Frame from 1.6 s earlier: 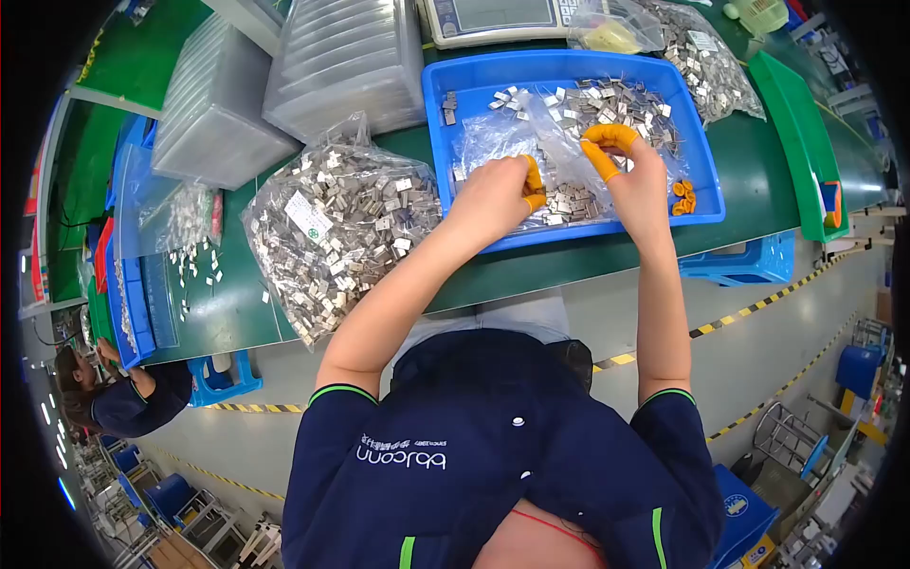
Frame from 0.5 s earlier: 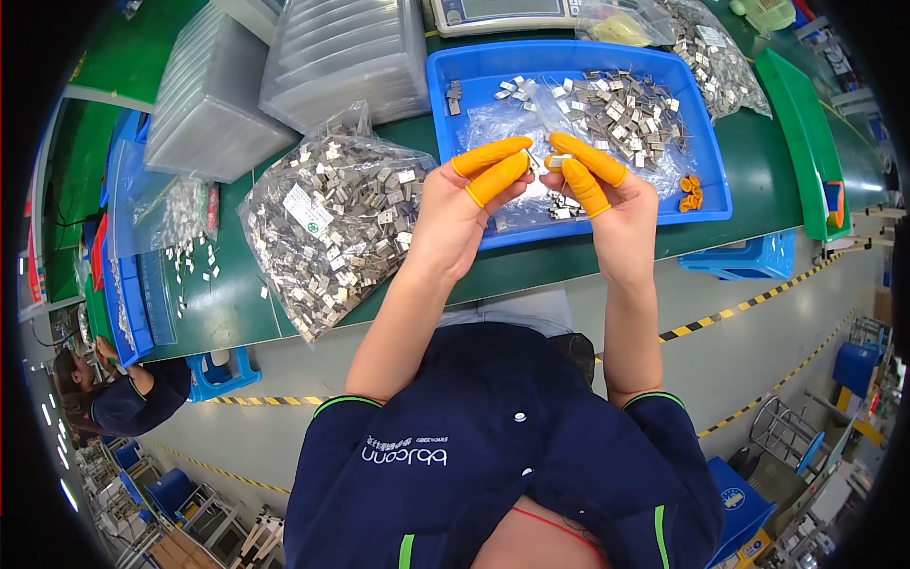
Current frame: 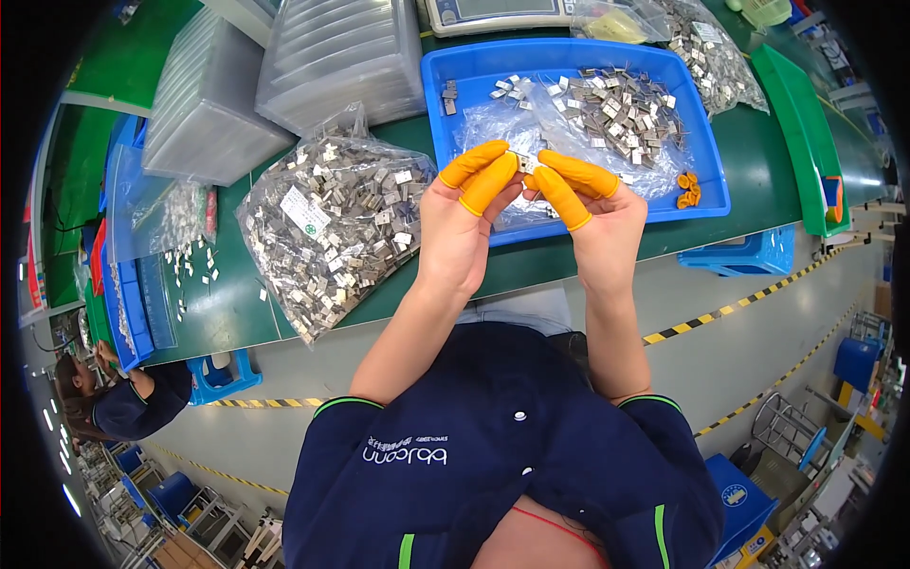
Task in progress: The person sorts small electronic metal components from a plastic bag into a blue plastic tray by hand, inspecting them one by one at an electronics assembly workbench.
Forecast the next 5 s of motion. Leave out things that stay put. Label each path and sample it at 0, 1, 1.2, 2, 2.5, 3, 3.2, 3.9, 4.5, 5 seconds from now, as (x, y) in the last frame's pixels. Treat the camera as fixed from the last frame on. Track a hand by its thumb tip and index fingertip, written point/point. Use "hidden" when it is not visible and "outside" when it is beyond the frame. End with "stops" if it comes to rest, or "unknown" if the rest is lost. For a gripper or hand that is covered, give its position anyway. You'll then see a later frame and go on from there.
small metal connector: (525, 162) (537, 224) (542, 228) hidden hidden hidden hidden hidden hidden hidden
small metal connector: hidden hidden hidden hidden hidden hidden hidden (522, 142) (506, 170) (504, 155)
left hand: (502, 169)/(502, 148) (522, 224)/(520, 165) (532, 228)/(524, 167) (430, 157)/(429, 138) (466, 181)/(464, 163) (461, 178)/(461, 163) (460, 181)/(459, 167) (504, 148)/(518, 135) (490, 176)/(493, 159) (486, 163)/(489, 144)
right hand: (544, 181)/(546, 156) (529, 246)/(513, 209) (535, 250)/(526, 218) (495, 109)/(489, 91) (516, 138)/(510, 132) (555, 154)/(547, 138) (550, 160)/(539, 144) (568, 154)/(570, 130) (525, 177)/(520, 156) (527, 153)/(516, 133)

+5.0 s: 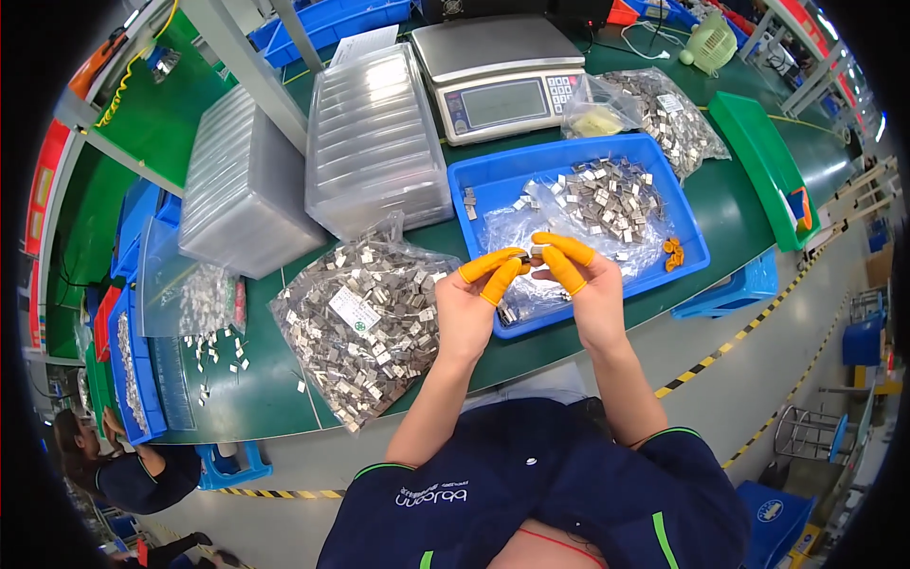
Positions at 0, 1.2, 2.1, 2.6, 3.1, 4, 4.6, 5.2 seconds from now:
small metal connector: (529, 259) (563, 263) (564, 279) (577, 305) hidden hidden hidden hidden
left hand: (514, 267)/(514, 251) (549, 280)/(547, 263) (549, 282)/(550, 274) (568, 299)/(569, 308) (506, 254)/(506, 236) (522, 246)/(519, 234) (573, 292)/(557, 271) (574, 283)/(572, 262)
right hand: (548, 256)/(537, 240) (575, 273)/(572, 253) (570, 292)/(570, 268) (561, 328)/(559, 290) (619, 216)/(623, 195) (599, 234)/(596, 223) (593, 237)/(589, 218) (611, 217)/(608, 203)

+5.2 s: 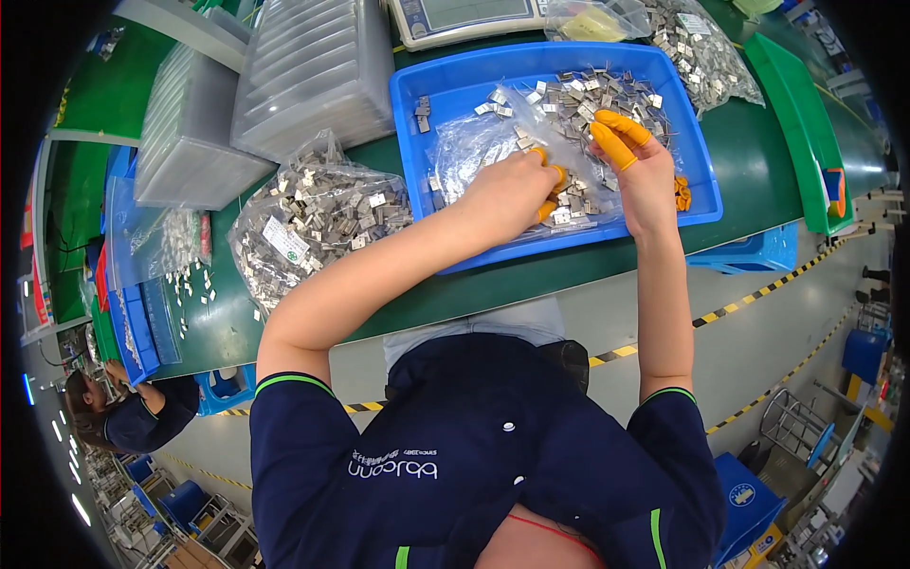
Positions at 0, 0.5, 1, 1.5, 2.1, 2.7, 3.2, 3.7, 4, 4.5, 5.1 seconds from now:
small metal connector: hidden (501, 158) (490, 182) (499, 200) (513, 192) (512, 247) (522, 188) hidden hidden hidden hidden
left hand: (549, 207)/(550, 181) (489, 179)/(487, 162) (479, 206)/(479, 182) (487, 200)/(488, 180) (487, 193)/(493, 172) (499, 237)/(483, 162) (497, 193)/(500, 148) (468, 180)/(467, 169) (479, 174)/(473, 168) (451, 172)/(464, 165) (451, 182)/(460, 177)
right hand: (598, 133)/(598, 116) (580, 148)/(585, 132) (508, 187)/(505, 163) (515, 218)/(513, 196) (534, 202)/(531, 184) (503, 268)/(499, 216) (531, 203)/(527, 170) (507, 161)/(489, 147) (506, 168)/(507, 152) (508, 155)/(499, 142) (497, 168)/(484, 150)

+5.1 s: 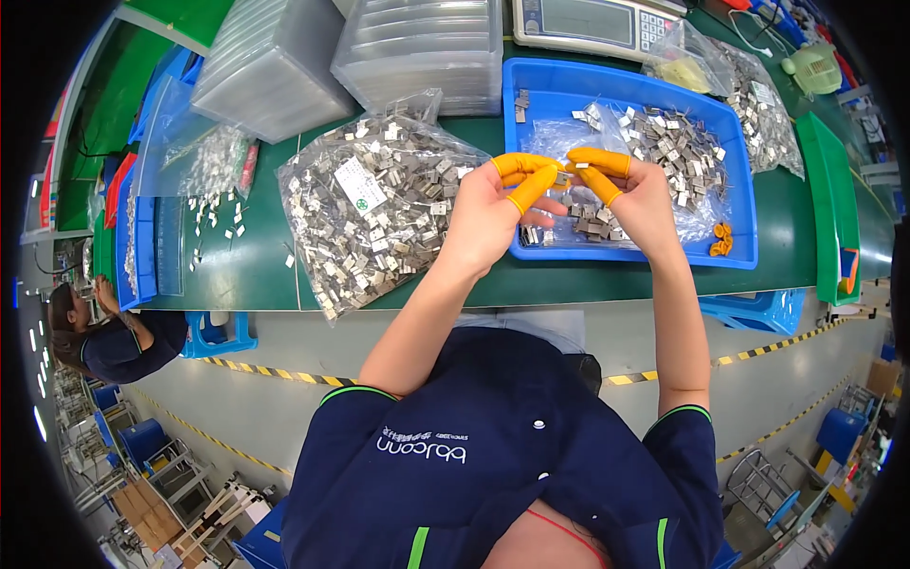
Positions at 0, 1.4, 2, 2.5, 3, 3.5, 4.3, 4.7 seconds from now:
small metal connector: (563, 171) (544, 207) (575, 285) (586, 318) hidden hidden hidden hidden
left hand: (550, 174)/(553, 172) (523, 211)/(524, 195) (557, 276)/(560, 226) (570, 325)/(567, 235) (534, 193)/(539, 170) (551, 195)/(558, 187) (556, 195)/(555, 191) (508, 139)/(501, 112)
right hand: (585, 174)/(575, 154) (566, 227)/(567, 209) (579, 298)/(584, 273) (571, 330)/(570, 302) (711, 159)/(723, 141) (593, 190)/(581, 176) (583, 204)/(580, 192) (587, 213)/(580, 198)

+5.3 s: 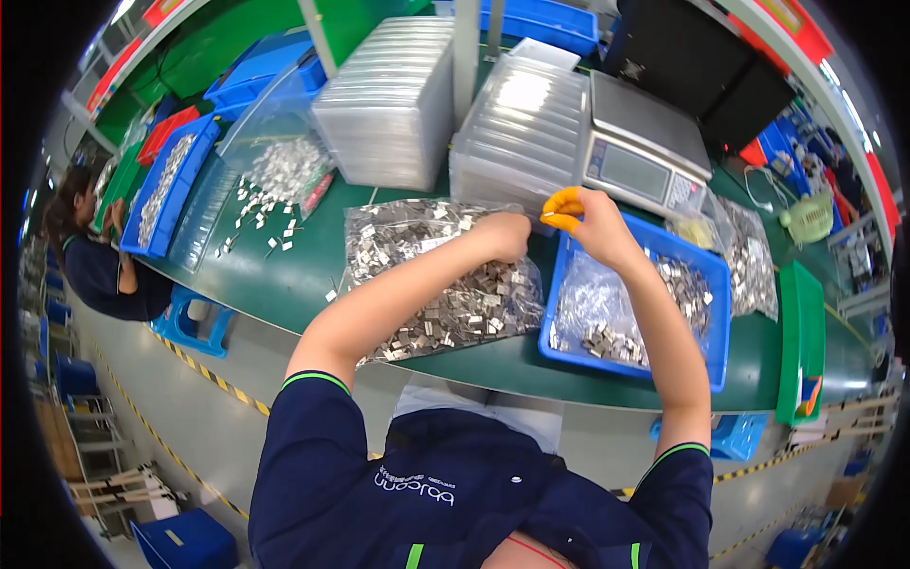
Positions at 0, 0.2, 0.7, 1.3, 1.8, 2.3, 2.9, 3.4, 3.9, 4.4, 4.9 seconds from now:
stack of clear plastic trays: (520, 142) (524, 130) (518, 104) (517, 118) stops
small metal connector: hidden hidden hidden hidden hidden hidden (588, 310) (598, 324) (619, 333) (606, 353) (606, 359)
left hand: (523, 245)/(510, 234) (537, 233)/(523, 225) (532, 173)/(538, 174) (541, 249)/(547, 244) (575, 320)/(578, 312) (576, 318)/(581, 305) (574, 311)/(578, 304) (585, 333)/(587, 320) (607, 340)/(610, 328) (601, 339)/(602, 336) (595, 351)/(596, 352)
right hand: (552, 219)/(549, 210) (560, 203)/(558, 194) (551, 164)/(552, 154) (591, 282)/(590, 260) (618, 316)/(621, 303) (622, 307)/(626, 292) (605, 325)/(611, 302) (608, 336)/(614, 323) (630, 348)/(631, 334) (602, 365)/(604, 352) (597, 374)/(605, 343)

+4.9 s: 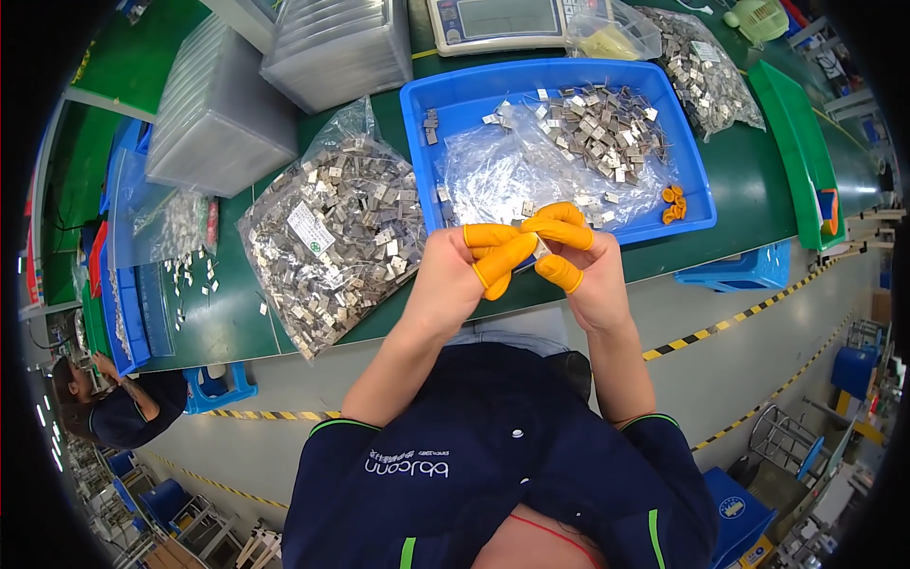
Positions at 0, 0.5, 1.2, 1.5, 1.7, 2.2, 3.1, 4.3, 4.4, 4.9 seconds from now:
labelled clear bag of metal components: (331, 232) (331, 232) (328, 240) (330, 241) (335, 242) (326, 255) (429, 233) (723, 175) stops
small metal connector: (540, 249) (617, 133) hidden hidden hidden hidden hidden hidden hidden hidden
left hand: (522, 244)/(529, 242) (351, 245)/(366, 218) (289, 276)/(264, 272) (297, 278)/(266, 267) (276, 287)/(269, 272) (270, 277)/(279, 260) (331, 245)/(354, 206) (366, 177)/(354, 134) (367, 176)/(356, 132) (348, 174)/(329, 150)
right hand: (534, 274)/(528, 231) (607, 155)/(616, 126) (334, 261)/(358, 161) (331, 224)/(371, 159) (348, 202)/(365, 174) (333, 197)/(349, 201) (756, 64)/(701, 4) (769, 145)/(767, 139) (767, 144)/(765, 138) (772, 172)/(787, 169)

